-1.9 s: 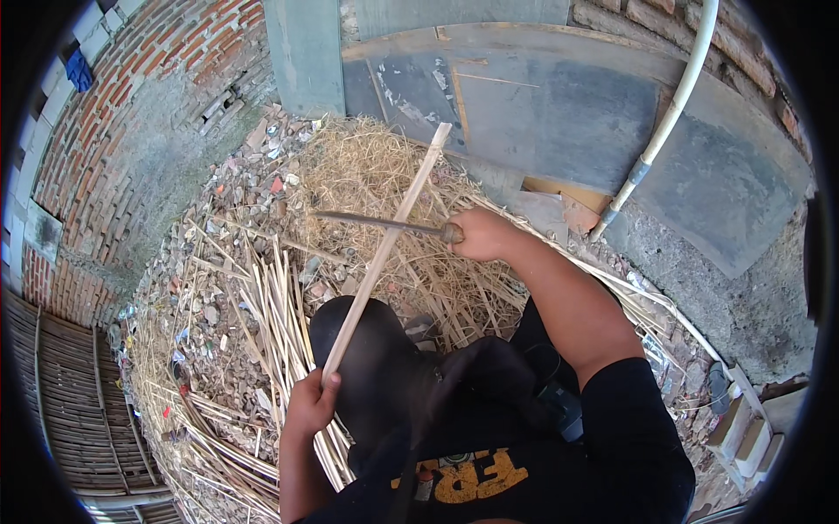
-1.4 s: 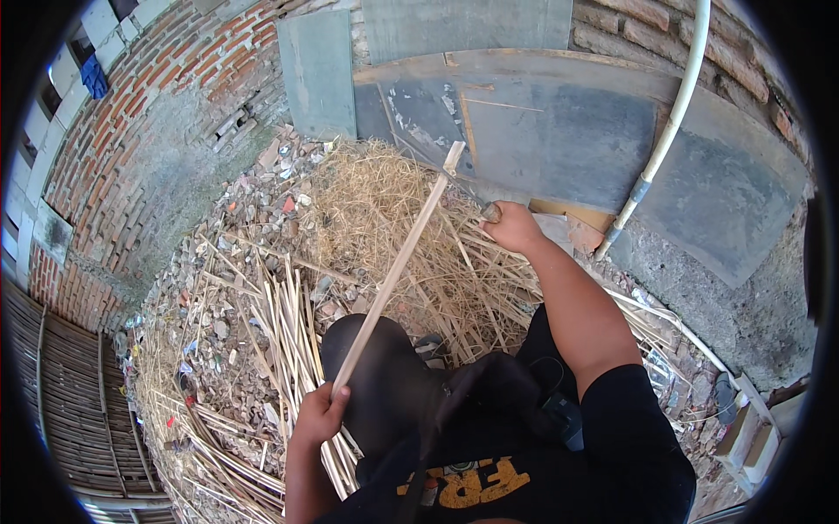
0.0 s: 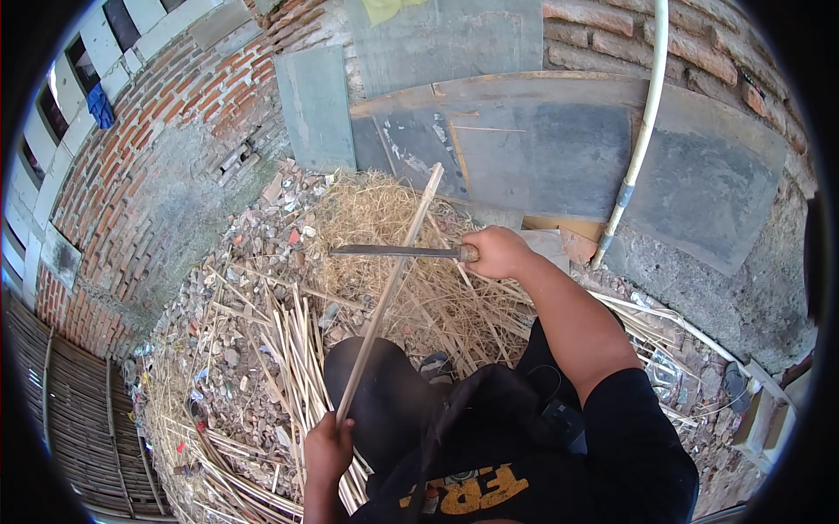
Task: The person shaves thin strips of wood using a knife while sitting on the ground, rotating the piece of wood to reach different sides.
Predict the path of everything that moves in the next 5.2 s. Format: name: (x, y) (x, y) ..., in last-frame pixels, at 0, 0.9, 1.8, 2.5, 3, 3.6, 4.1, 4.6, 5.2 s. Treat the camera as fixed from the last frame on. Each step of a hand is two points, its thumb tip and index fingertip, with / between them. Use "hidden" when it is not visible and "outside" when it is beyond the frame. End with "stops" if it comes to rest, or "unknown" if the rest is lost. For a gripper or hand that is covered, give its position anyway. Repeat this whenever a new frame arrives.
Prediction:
long knife with wooden handle: (405, 252) (418, 240) (387, 300) (382, 295) (398, 264) (382, 297) (383, 298) (383, 294) (378, 317)
left hand: (350, 420)/(339, 429) (355, 407)/(344, 417) stops
right hand: (465, 266)/(466, 250) (462, 271)/(462, 263) (454, 302)/(453, 295) (455, 301)/(452, 295) (460, 286)/(459, 279) (448, 304)/(448, 299) (446, 305)/(447, 299) (447, 300)/(449, 292) (448, 306)/(443, 302)

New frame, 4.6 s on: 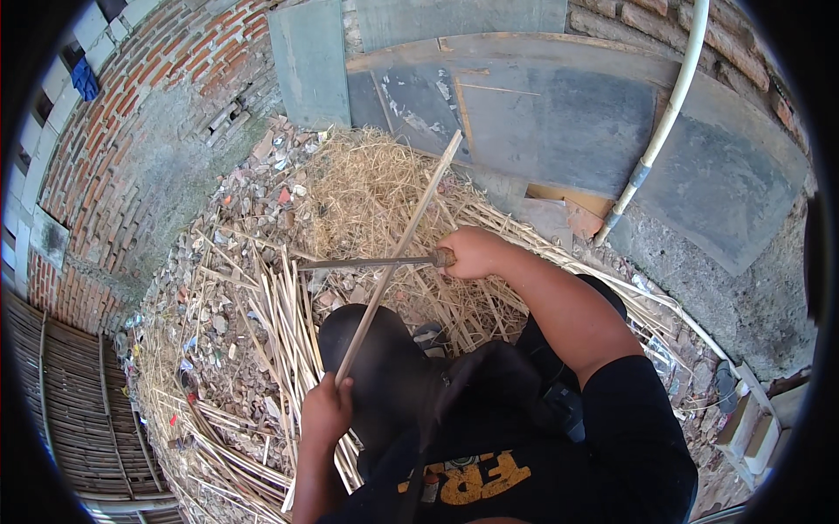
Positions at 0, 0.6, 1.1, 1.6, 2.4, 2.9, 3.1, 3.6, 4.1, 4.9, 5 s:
long knife with wooden handle: (376, 262) (370, 288) (378, 254) (373, 267) (371, 267) (371, 267) (372, 267) (397, 222) (392, 228) (399, 220) (397, 220)
right hand: (446, 271)/(448, 262) (447, 278)/(442, 273) (450, 269)/(447, 260) (446, 275)/(445, 268) (444, 276)/(445, 270) (445, 274)/(445, 271) (446, 275)/(446, 271) (458, 255)/(459, 247) (455, 255)/(458, 248) (461, 249)/(462, 241) (461, 251)/(462, 243)

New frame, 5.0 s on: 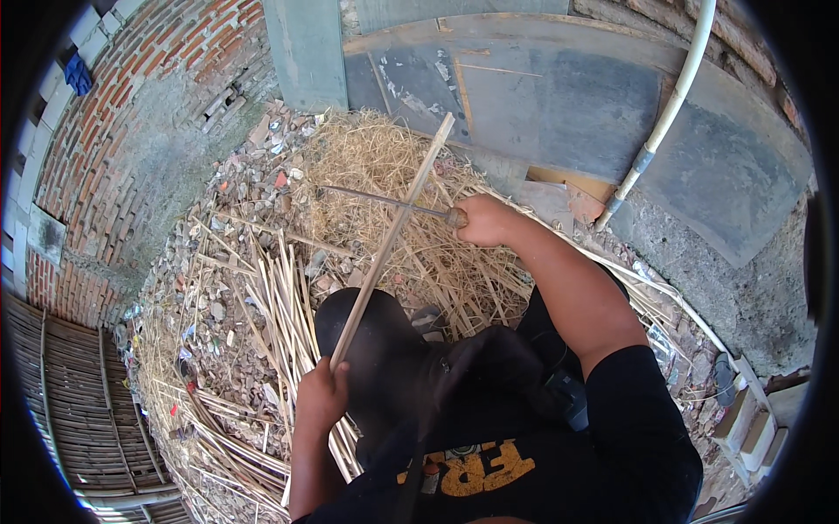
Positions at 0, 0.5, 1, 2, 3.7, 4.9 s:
long knife with wooden handle: (395, 202) (376, 247) (379, 234) (378, 234) (378, 232) (397, 202)
right hand: (461, 233)/(462, 225) (454, 251)/(450, 246) (450, 249)/(453, 241) (446, 253)/(450, 242) (444, 255)/(448, 244) (467, 228)/(465, 222)

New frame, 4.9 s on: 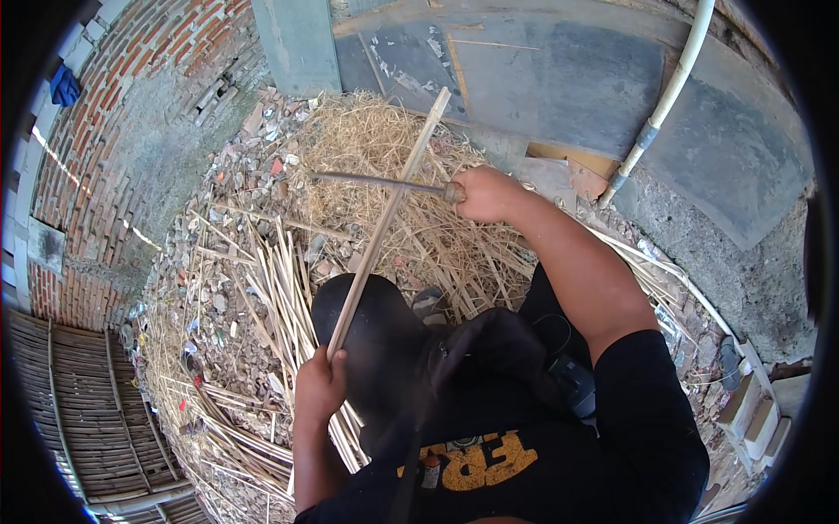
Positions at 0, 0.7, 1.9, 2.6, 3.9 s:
long knife with wooden handle: (391, 183) (368, 237) (390, 187) (378, 222) (380, 209)
right hand: (464, 207)/(463, 202) (448, 239)/(446, 231) (458, 214)/(458, 200) (451, 225)/(446, 216) (454, 224)/(449, 209)

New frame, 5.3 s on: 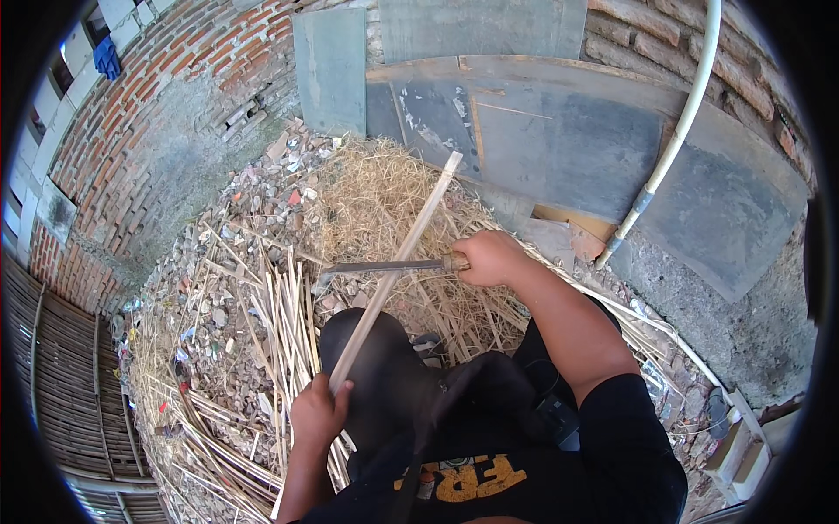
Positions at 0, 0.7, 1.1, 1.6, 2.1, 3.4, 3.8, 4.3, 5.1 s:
long knife with wooden handle: (396, 266) (392, 268) (398, 252) (414, 220) (400, 236) (382, 282) (392, 248) (381, 274) (386, 261)
right hand: (468, 275)/(465, 260) (465, 276)/(464, 262) (469, 268)/(468, 255) (466, 257)/(466, 247) (462, 264)/(459, 259) (455, 283)/(450, 276) (461, 270)/(455, 261) (454, 281)/(451, 273) (454, 279)/(454, 268)

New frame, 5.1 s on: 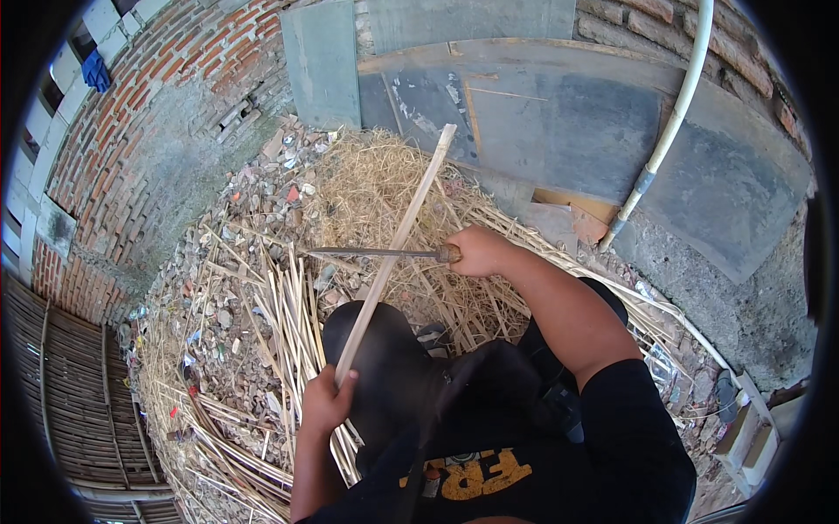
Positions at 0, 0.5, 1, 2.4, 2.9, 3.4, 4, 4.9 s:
long knife with wooden handle: (385, 253) (386, 252) (385, 252) (384, 251) (383, 251) (383, 251) (384, 253) (415, 209)
right hand: (455, 268)/(455, 257) (454, 267)/(456, 259) (452, 269)/(455, 257) (451, 269)/(454, 259) (449, 270)/(449, 255) (450, 270)/(453, 260) (456, 265)/(455, 256) (466, 246)/(471, 234)

